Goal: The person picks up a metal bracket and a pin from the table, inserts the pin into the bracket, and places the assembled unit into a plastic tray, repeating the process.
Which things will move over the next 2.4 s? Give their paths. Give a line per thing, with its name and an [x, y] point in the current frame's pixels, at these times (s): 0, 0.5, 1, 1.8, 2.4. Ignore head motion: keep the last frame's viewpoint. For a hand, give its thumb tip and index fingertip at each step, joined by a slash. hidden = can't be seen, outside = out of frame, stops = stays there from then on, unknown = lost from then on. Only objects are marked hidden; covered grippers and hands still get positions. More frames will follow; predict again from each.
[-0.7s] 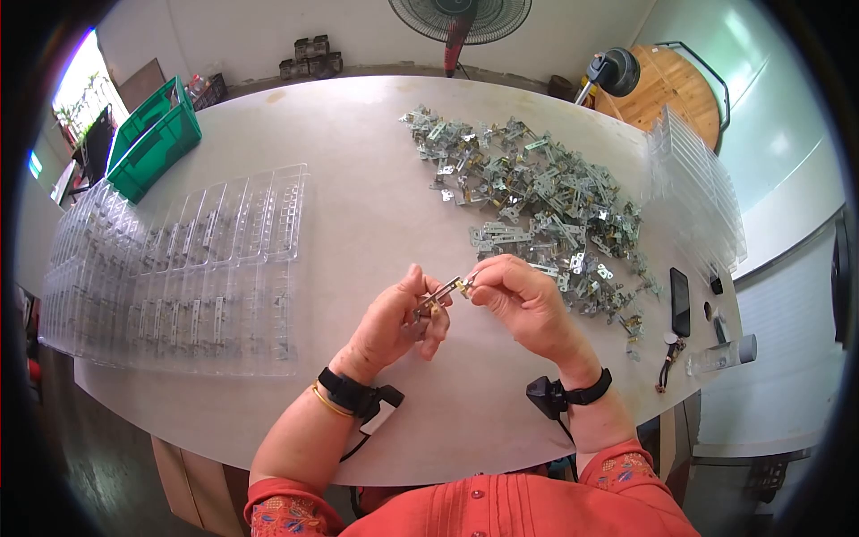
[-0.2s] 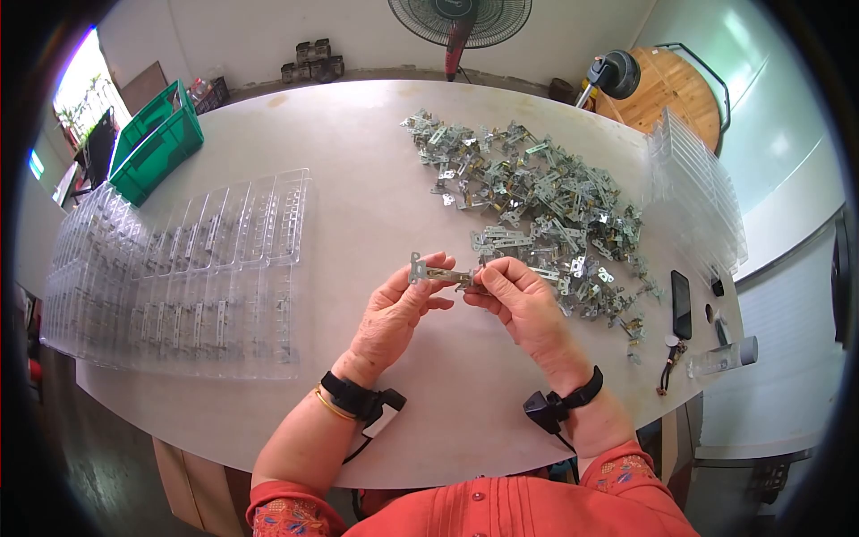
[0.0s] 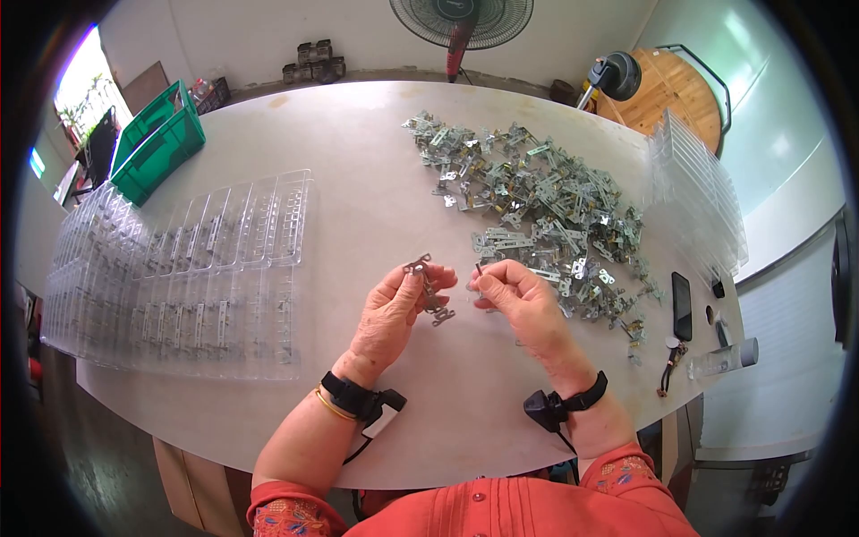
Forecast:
metal bracket: [429, 289] [428, 290] [432, 286] [440, 306] [427, 295]
thin dark metal pin: [479, 271] [451, 277] [453, 279] stops
left hand: [414, 270]/[438, 269] [422, 273]/[439, 288] [428, 278]/[439, 290] [457, 305]/[457, 308] [423, 274]/[436, 289]
right hand: [483, 276]/[476, 282] [461, 284]/[462, 290] [463, 289]/[464, 289] [465, 288]/[464, 286] [471, 284]/[470, 289]

